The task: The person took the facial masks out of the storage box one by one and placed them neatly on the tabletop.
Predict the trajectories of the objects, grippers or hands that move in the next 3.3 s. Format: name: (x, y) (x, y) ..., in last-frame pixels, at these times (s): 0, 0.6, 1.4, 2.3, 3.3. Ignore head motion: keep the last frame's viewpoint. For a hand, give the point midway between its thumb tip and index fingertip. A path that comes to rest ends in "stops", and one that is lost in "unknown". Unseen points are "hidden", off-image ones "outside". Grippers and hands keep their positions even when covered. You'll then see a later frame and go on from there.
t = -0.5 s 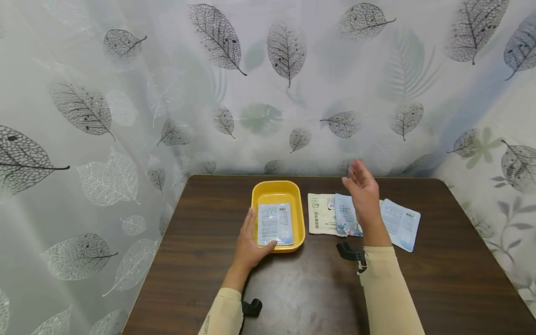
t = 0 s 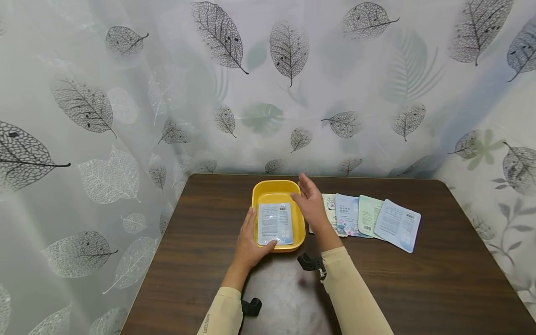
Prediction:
pale blue facial mask packet: (275, 223) (273, 224) (270, 220) (275, 211) (332, 228)
right hand: (298, 183) (282, 206) (276, 208) (285, 198) (345, 212)

